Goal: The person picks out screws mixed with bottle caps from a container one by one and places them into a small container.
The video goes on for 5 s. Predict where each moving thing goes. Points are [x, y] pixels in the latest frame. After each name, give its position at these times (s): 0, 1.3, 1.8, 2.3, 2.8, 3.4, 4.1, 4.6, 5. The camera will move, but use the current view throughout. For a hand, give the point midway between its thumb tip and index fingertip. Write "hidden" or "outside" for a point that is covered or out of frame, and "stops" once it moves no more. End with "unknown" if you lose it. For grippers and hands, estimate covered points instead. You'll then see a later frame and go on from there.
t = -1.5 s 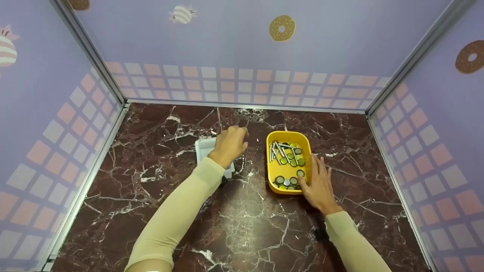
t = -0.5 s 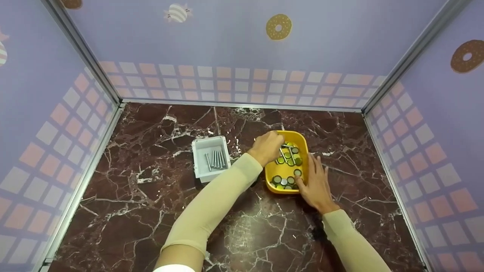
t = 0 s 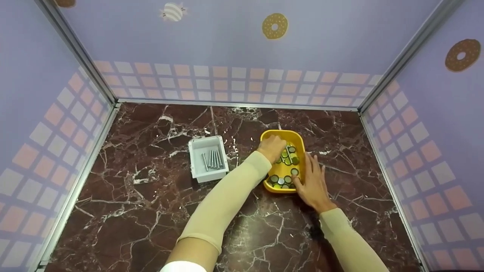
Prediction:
long silver screw: hidden hidden hidden [287, 158] [276, 167] [258, 162] [232, 157] [219, 154] [211, 154]
left hand: [276, 148] [280, 158] [280, 161] [284, 161] [281, 156] [262, 148] [235, 142] [222, 139] [212, 140]

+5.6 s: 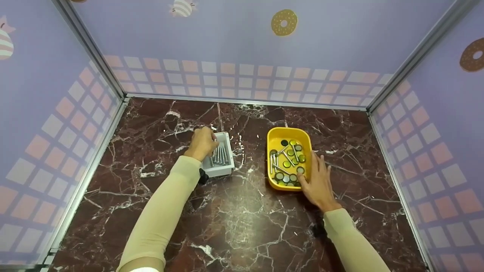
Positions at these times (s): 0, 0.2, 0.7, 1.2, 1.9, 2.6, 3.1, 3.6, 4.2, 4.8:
left hand: [213, 139] [212, 140] [209, 139] [210, 137] [227, 134] [260, 135] [278, 144] [284, 148] stops

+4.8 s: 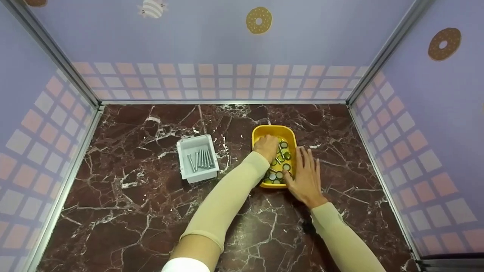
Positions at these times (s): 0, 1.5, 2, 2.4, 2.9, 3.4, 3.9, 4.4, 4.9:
long silver screw: hidden hidden hidden [251, 144] [236, 142] [211, 143] [197, 146] hidden hidden
left hand: [271, 144] [266, 144] [260, 144] [250, 144] [233, 140] [213, 141] [195, 143] stops

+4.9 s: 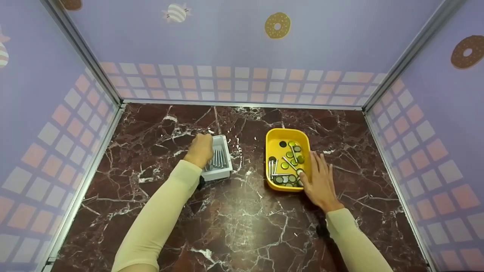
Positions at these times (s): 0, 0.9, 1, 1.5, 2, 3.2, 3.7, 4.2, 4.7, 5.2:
long silver screw: hidden hidden hidden hidden hidden hidden hidden [285, 167] [273, 164] [252, 155]
left hand: [207, 145] [258, 140] [263, 141] [281, 151] [282, 152] unknown

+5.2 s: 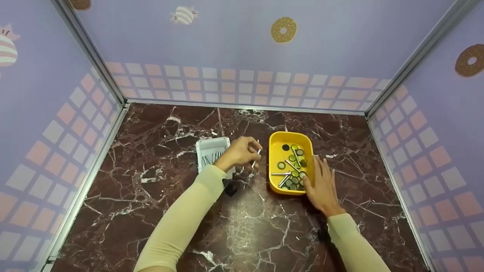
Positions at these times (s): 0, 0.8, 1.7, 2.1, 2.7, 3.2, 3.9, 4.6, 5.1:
long silver screw: [256, 158] [226, 155] [224, 154] hidden hidden hidden hidden hidden hidden
left hand: [258, 151] [227, 146] [221, 148] [219, 146] [235, 140] [266, 146] [288, 159] [286, 166] [287, 166]

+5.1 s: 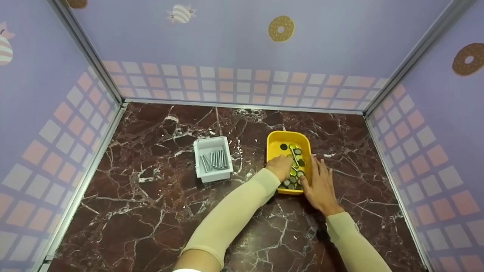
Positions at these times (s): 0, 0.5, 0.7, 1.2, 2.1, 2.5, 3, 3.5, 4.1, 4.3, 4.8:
long silver screw: hidden hidden hidden [289, 168] [270, 162] [259, 162] [251, 162] [241, 160] [230, 156] [226, 157] [217, 156]
left hand: [285, 165] [284, 168] [283, 169] [287, 165] [269, 158] [258, 154] [250, 153] [239, 150] [228, 148] [223, 148] [214, 146]

